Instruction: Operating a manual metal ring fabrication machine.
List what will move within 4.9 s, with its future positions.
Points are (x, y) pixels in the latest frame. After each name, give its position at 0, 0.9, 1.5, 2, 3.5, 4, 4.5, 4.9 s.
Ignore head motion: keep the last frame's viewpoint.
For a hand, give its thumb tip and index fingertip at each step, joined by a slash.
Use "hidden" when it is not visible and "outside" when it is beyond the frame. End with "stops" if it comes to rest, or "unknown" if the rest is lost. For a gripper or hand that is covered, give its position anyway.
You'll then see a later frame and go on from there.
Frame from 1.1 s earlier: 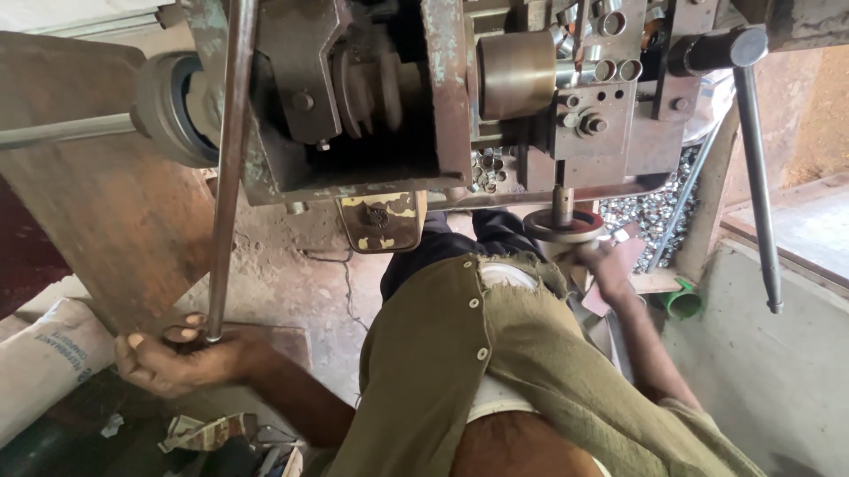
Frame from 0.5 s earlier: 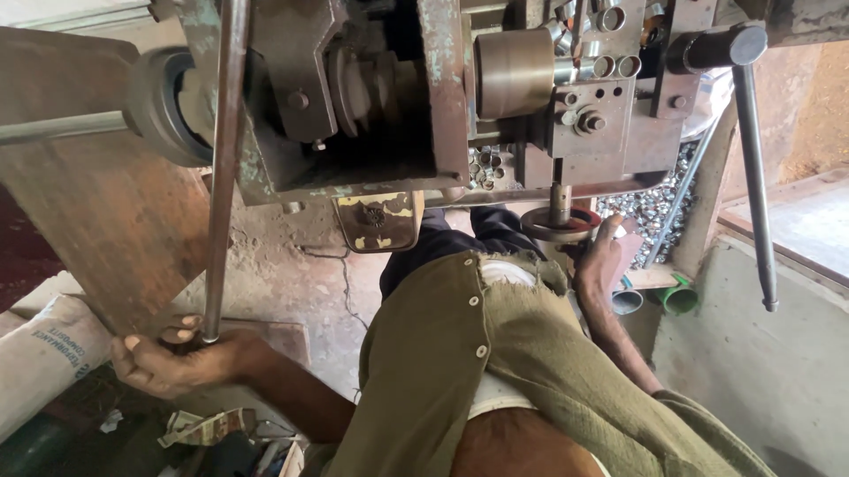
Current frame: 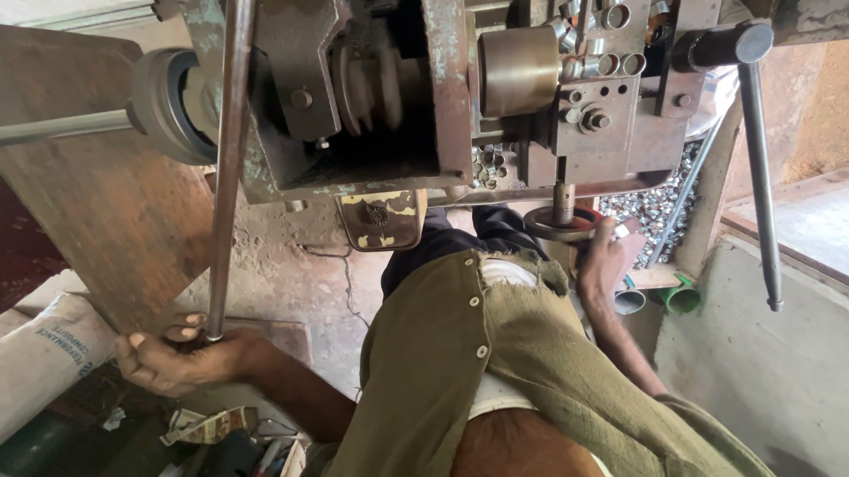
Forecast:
left hand: (192, 320)/(131, 340) (204, 323)/(152, 343) (192, 328)/(138, 340) (190, 328)/(156, 340) (183, 322)/(133, 345) stops
right hand: (607, 218)/(574, 241) (544, 230)/(530, 223) (542, 240)/(537, 233) (627, 220)/(583, 236) (556, 232)/(531, 228) (558, 236)/(540, 238) (626, 220)/(581, 235) (625, 217)/(589, 245)

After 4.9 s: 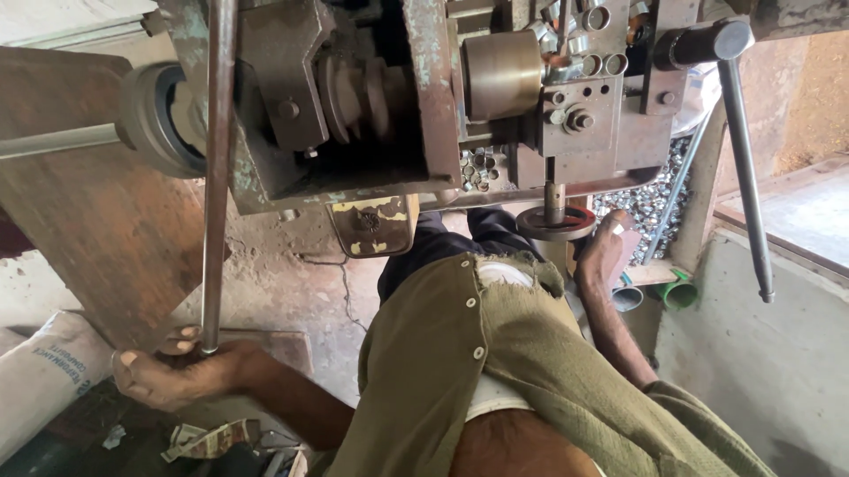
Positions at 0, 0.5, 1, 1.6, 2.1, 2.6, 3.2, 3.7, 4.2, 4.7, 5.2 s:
left hand: (186, 332)/(126, 353) (188, 327)/(132, 348) (202, 330)/(156, 359) (181, 329)/(120, 351) (180, 331)/(119, 351) (183, 330)/(124, 346) (202, 330)/(150, 355) (180, 327)/(115, 354) (178, 335)/(121, 355) (182, 330)/(126, 352) (186, 330)/(127, 349)
right hand: (620, 214)/(585, 244) (567, 240)/(559, 236) (535, 227)/(521, 222) (542, 239)/(541, 223) (617, 214)/(579, 237) (534, 227)/(534, 221) (540, 230)/(529, 223) (540, 239)/(541, 221) (617, 220)/(576, 234) (601, 219)/(566, 239) (562, 242)/(556, 242)

